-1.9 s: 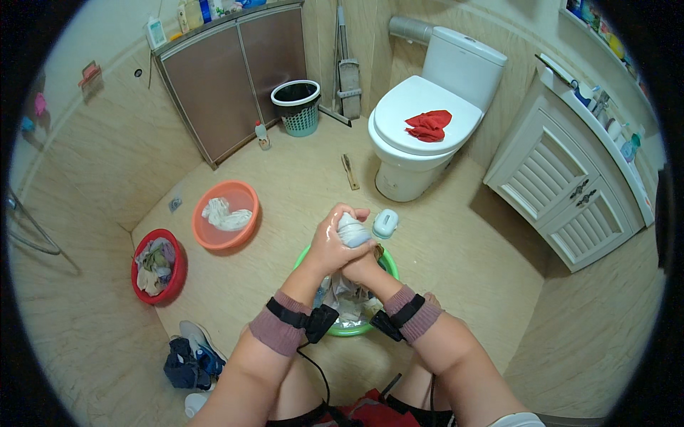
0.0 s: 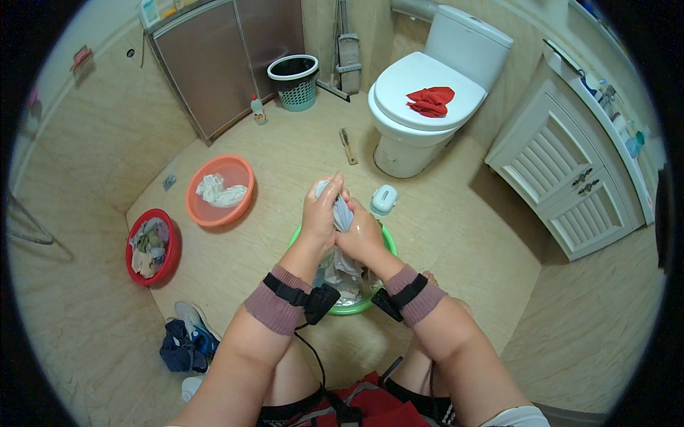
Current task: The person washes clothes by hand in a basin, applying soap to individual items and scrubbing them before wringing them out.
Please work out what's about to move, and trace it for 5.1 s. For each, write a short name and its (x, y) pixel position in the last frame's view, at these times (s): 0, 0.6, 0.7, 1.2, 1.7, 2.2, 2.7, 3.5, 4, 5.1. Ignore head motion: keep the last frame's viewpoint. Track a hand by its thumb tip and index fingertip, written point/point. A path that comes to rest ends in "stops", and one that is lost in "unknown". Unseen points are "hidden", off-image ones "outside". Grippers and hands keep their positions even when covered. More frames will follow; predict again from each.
light grey-white garment: (342, 222) (344, 218) (346, 218) (345, 216) (343, 217) (372, 204) (379, 191) (352, 185) (340, 194) (359, 190)
left hand: (338, 177)/(339, 184) (354, 218)/(355, 193) (358, 219)/(359, 199) (359, 188)/(357, 195) (340, 175)/(343, 193) (373, 243)/(364, 198) (380, 229)/(376, 200) (370, 216)/(369, 197) (371, 218)/(368, 201) (368, 241)/(353, 188)
right hand: (332, 227)/(345, 204) (336, 243)/(331, 223) (335, 245)/(330, 224) (337, 237)/(346, 228) (342, 227)/(350, 220) (351, 202)/(354, 195) (348, 190)/(353, 187) (359, 227)/(360, 175) (340, 244)/(335, 207) (348, 210)/(350, 190)

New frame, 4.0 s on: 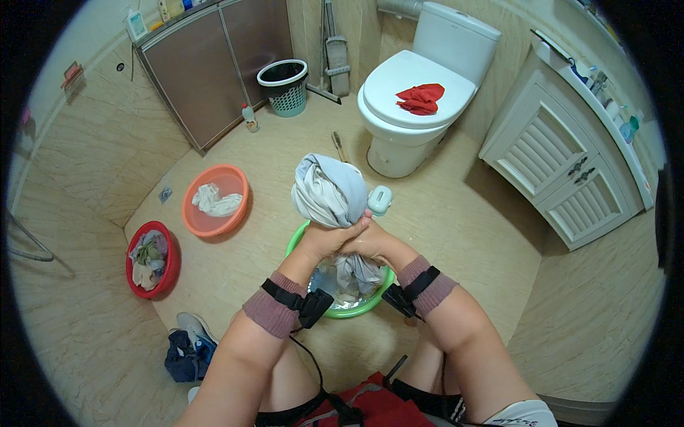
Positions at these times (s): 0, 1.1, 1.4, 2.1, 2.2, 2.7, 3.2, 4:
light grey-white garment: (332, 199) (351, 194) (353, 192) (333, 199) (332, 196) (313, 205) (312, 206) (306, 196)
left hand: (364, 220)/(360, 204) (363, 244)/(345, 192) (358, 247)/(358, 225) (366, 237)/(357, 214) (366, 231)/(359, 213) (352, 215)/(355, 198) (355, 215)/(350, 211) (351, 197)/(345, 190)
right hand: (335, 248)/(328, 211) (341, 215)/(341, 194) (336, 216)/(338, 192) (328, 218)/(340, 197) (325, 218)/(337, 186) (336, 241)/(339, 189) (323, 242)/(321, 219) (359, 198)/(333, 199)

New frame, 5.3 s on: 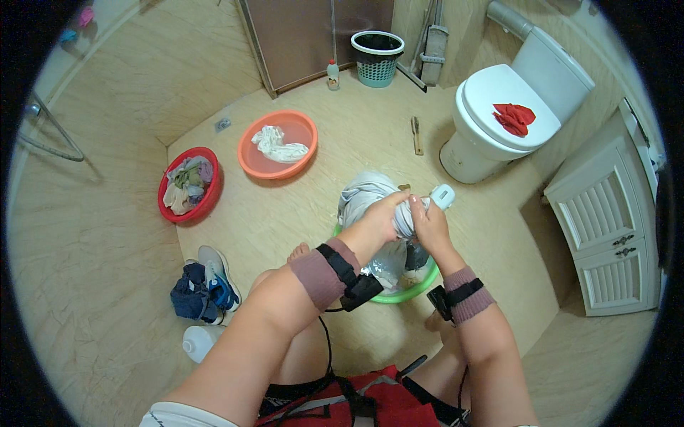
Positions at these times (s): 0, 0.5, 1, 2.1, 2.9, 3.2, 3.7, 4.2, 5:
light grey-white garment: (374, 205) (301, 131) (296, 145) stops
cream garment with yellow trim: (404, 281) (404, 281) (404, 281) (397, 279) (453, 246) (464, 238) (451, 232) (442, 240) (439, 239)
left hand: (409, 190)/(417, 195) (305, 132)/(306, 132) (364, 196)/(365, 199) (389, 259)/(390, 259) (406, 196)/(414, 194) (424, 203)/(431, 207) (429, 217)/(431, 195) (420, 200)/(430, 195) (398, 165)/(407, 165)
right hand: (414, 200)/(416, 207) (419, 237)/(424, 231) (429, 245)/(432, 236) (440, 257)/(444, 247) (453, 219)/(448, 223) (465, 207)/(457, 205) (451, 206)/(449, 203) (438, 215)/(434, 205) (458, 220)/(458, 211)

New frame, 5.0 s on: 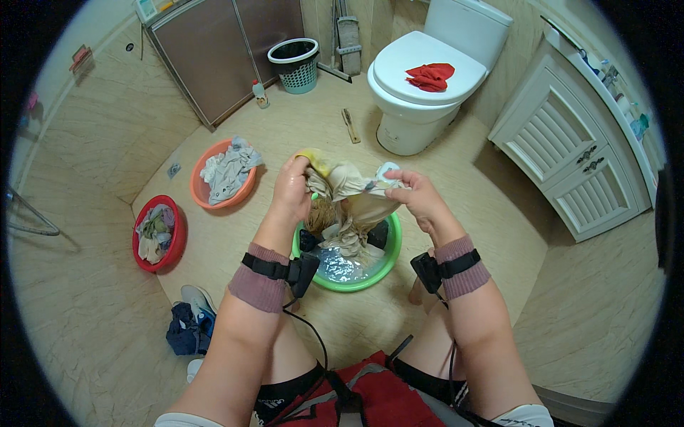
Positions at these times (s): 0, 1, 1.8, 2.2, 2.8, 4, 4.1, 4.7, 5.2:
cream garment with yellow trim: (351, 208) (349, 196) (350, 204) (357, 201) (347, 204) (366, 194) (364, 195) (354, 192) (343, 202)
left hand: (311, 156)/(319, 153) (315, 159)/(317, 155) (361, 184)/(353, 170) (344, 168)/(346, 172) (338, 162)/(341, 163) (362, 180)/(371, 167) (355, 172)/(361, 168) (336, 172)/(338, 167) (346, 168)/(346, 168)
right hand: (388, 189)/(386, 180) (387, 188)/(380, 164) (376, 163)/(379, 159) (392, 158)/(389, 149) (383, 172)/(384, 173) (403, 161)/(383, 153) (399, 161)/(382, 160) (393, 160)/(387, 166) (359, 191)/(357, 192)

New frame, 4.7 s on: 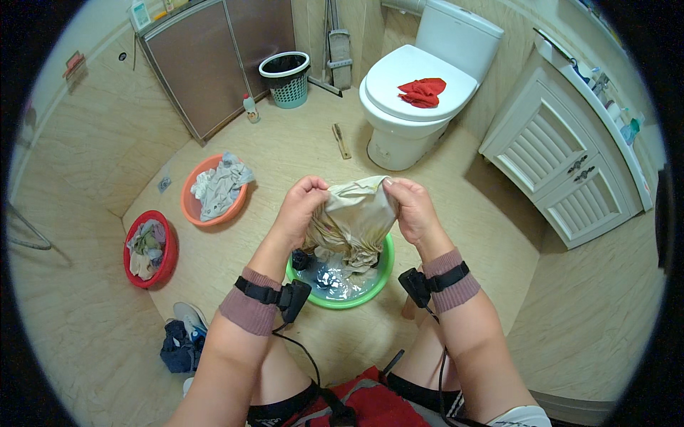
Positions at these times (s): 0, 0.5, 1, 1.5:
cream garment with yellow trim: (354, 219) (346, 230) (322, 226) (347, 227)
left hand: (333, 193)/(334, 189) (343, 190)/(342, 190) (251, 167)/(259, 162) (265, 182)/(270, 177)
right hand: (389, 181)/(383, 187) (355, 213)/(353, 213) (375, 238)/(373, 229) (413, 197)/(413, 189)

